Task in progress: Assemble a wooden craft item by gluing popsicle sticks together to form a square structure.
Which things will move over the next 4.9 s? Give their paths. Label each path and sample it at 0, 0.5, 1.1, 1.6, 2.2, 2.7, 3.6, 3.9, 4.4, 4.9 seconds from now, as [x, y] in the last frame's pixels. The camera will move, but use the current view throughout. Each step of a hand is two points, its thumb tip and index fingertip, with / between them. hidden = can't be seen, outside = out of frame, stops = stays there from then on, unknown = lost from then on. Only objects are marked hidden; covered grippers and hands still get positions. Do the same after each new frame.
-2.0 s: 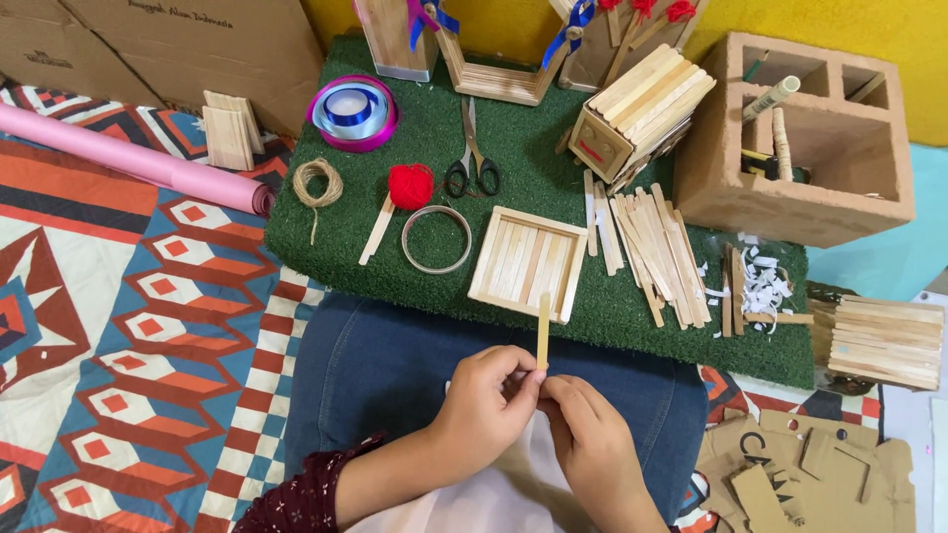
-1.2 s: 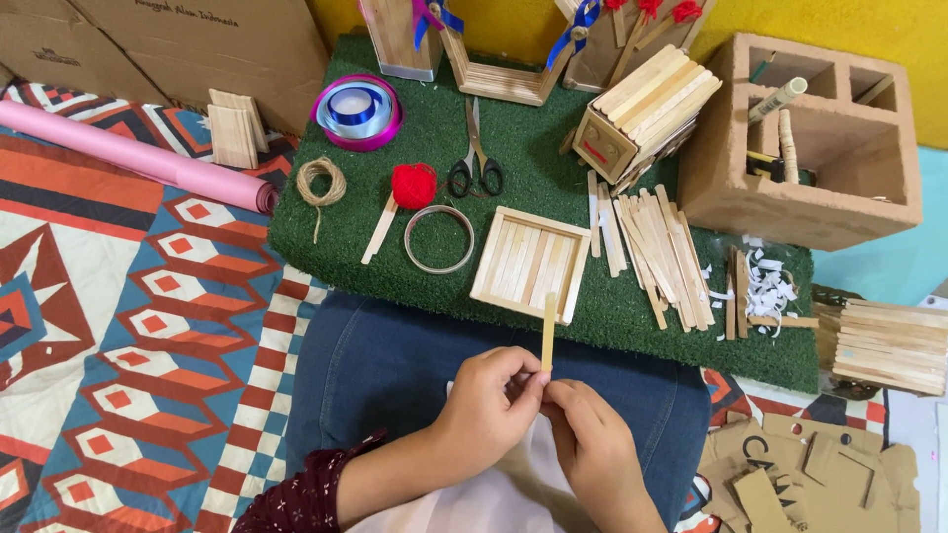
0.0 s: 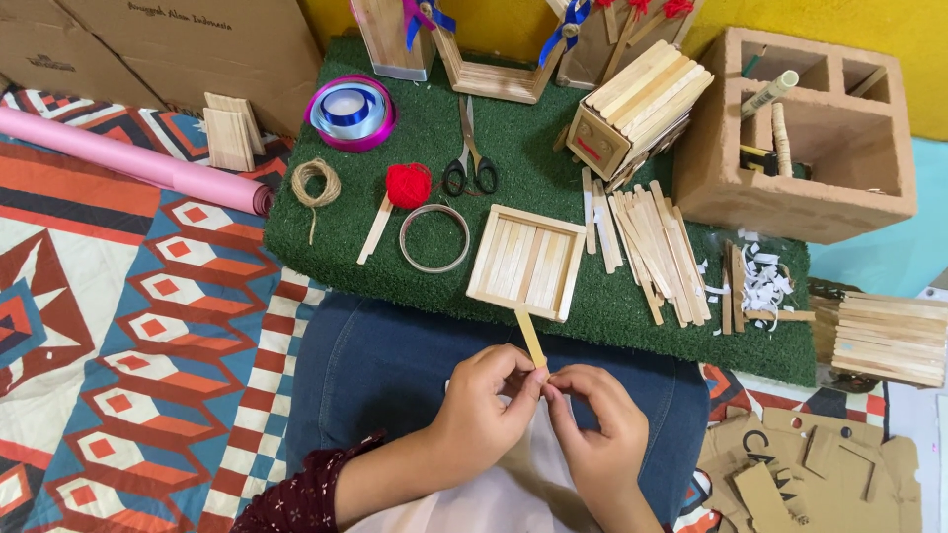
wooden popsicle stick: [533, 345] [531, 346] [525, 345] [539, 375] [494, 313] [556, 294] [539, 264] stops
left hand: [543, 374]/[536, 384] [544, 373]/[538, 381] [549, 369]/[550, 366] [566, 377]/[562, 383] [486, 323]/[488, 319] [515, 276]/[509, 293] [502, 270]/[505, 238] [503, 271]/[507, 243] [502, 249]/[509, 245] [505, 249]/[512, 249]
right hand: [550, 386]/[551, 386] [557, 383]/[554, 386] [576, 381]/[572, 377] [592, 374]/[583, 378] [797, 304]/[787, 297] [617, 313]/[612, 293] [592, 274]/[587, 270] stops

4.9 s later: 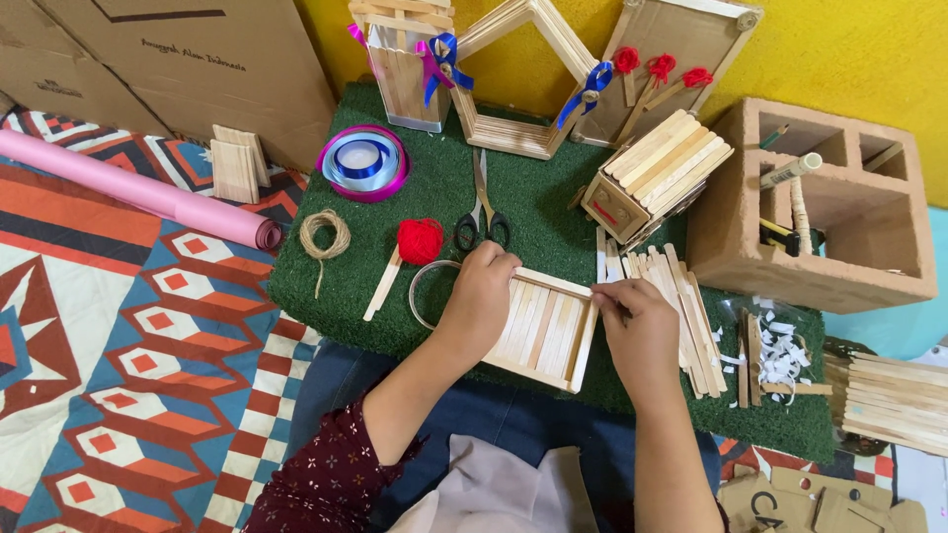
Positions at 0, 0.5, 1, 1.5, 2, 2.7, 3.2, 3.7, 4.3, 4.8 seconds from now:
left hand: [513, 268]/[519, 268] [511, 268]/[518, 258] [508, 279]/[513, 261] [506, 268]/[514, 263] [508, 266]/[515, 266] [525, 271]/[535, 269] [546, 274]/[541, 279] [548, 275]/[542, 280] [513, 278]/[515, 262] [508, 260]/[515, 260]

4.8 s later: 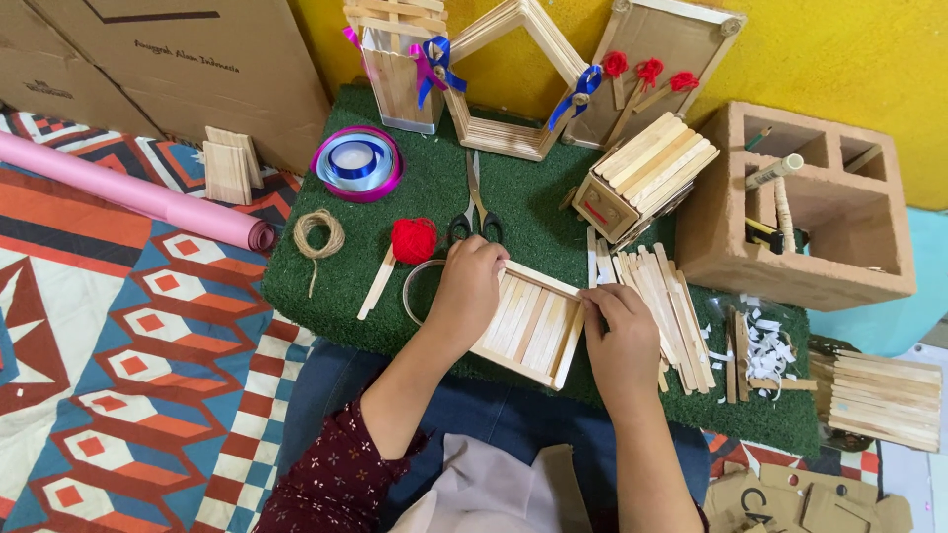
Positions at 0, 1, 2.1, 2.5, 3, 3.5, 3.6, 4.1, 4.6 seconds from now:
wooden popsicle stick: [542, 280] [542, 278] [568, 283] [555, 279] [524, 264] stops
wooden popsicle stick: [375, 283] [375, 283] [377, 270] [378, 266] [410, 274] [573, 410] [565, 425] [540, 414] [528, 391]
left hand: [498, 260]/[506, 260] [503, 277]/[511, 269] [425, 274]/[422, 252] [367, 281]/[367, 275] [417, 320]/[416, 305] [558, 440]/[554, 428] [552, 426]/[551, 398] [542, 396]/[545, 376] [529, 380]/[519, 363]
right hand: [590, 299]/[583, 294] [585, 306]/[574, 294] [619, 329]/[623, 302] [591, 330]/[592, 310] [603, 334]/[601, 309] [587, 394]/[585, 384] [598, 409]/[594, 409] [583, 463]/[562, 445] [562, 434]/[560, 426]

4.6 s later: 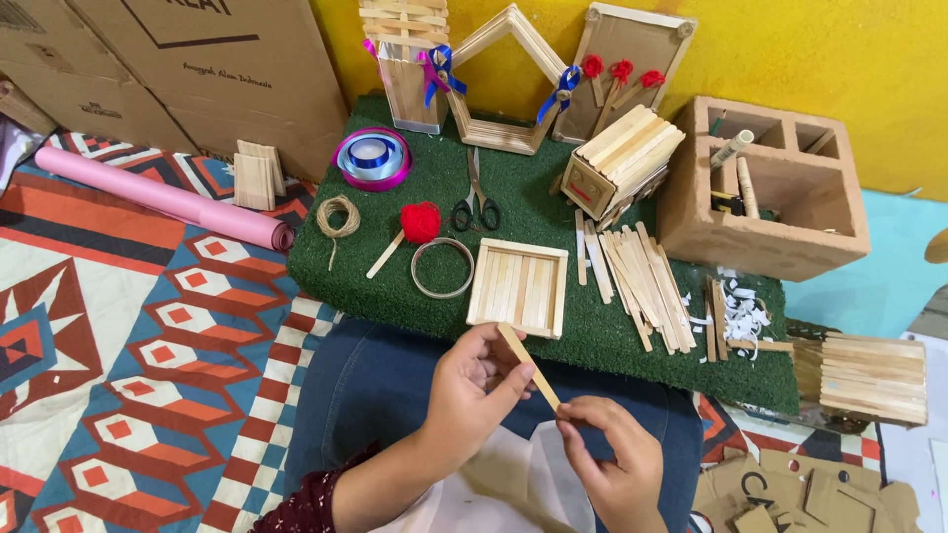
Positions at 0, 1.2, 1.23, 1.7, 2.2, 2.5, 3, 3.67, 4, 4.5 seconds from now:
wooden popsicle stick: [532, 370] [517, 365] [516, 365] [391, 301] [387, 264] stops
wooden popsicle stick with white taped ends: [387, 253] [387, 253] [387, 253] [387, 253] [387, 253] [384, 253] [383, 220] [497, 346] [511, 350] [499, 345]
left hand: [533, 366]/[524, 351] [489, 342]/[490, 335] [487, 341]/[488, 335] [383, 267]/[397, 254] [390, 267]/[386, 251] [382, 261]/[386, 258] [397, 251]/[396, 246] [520, 370]/[514, 366] [531, 371]/[529, 375] [524, 368]/[519, 370]
right hand: [566, 420]/[564, 413] [590, 419]/[571, 406] [588, 419]/[570, 406] [574, 422]/[563, 412] [565, 432]/[555, 423] [557, 433]/[548, 425] [558, 431]/[548, 424] [545, 387]/[541, 380] stops

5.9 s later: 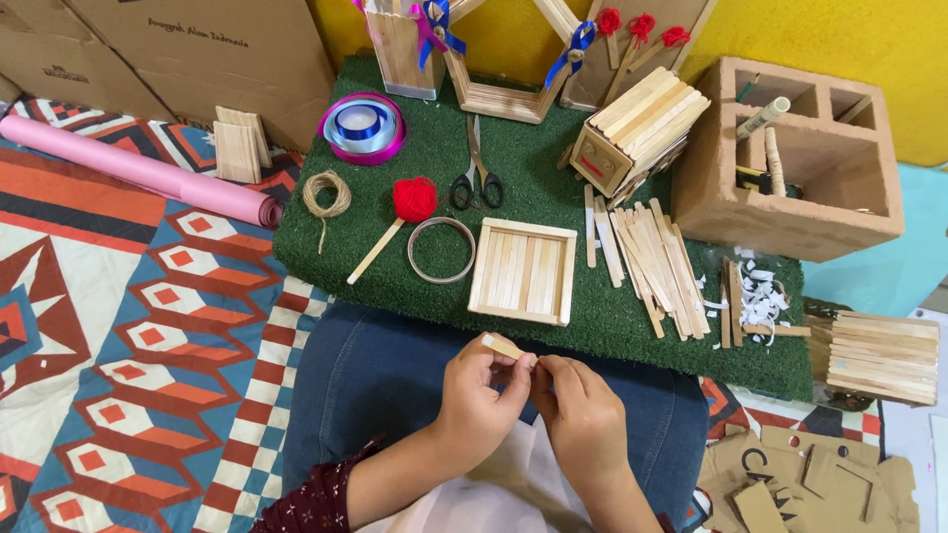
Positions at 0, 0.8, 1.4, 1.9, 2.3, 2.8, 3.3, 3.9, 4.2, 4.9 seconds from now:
wooden popsicle stick with white taped ends: [510, 351] [499, 347] [510, 355] [536, 382] [555, 400] [549, 403] [544, 409] [544, 421] [542, 422] [538, 428]
left hand: [529, 360]/[524, 368] [522, 358]/[518, 362] [521, 365]/[509, 343] [539, 399]/[548, 375] [545, 435]/[567, 381] [541, 443]/[566, 388] [537, 444]/[559, 402] [538, 454]/[556, 425] [535, 455]/[575, 401] [530, 456]/[569, 413]
right hand: [535, 375]/[544, 365] [547, 372]/[543, 369] [724, 326]/[719, 320] [709, 338]/[694, 322] [584, 367]/[575, 358] [569, 373]/[568, 362] [567, 379]/[565, 363] [572, 387]/[569, 371] [569, 388]/[568, 373] [567, 393]/[564, 379]

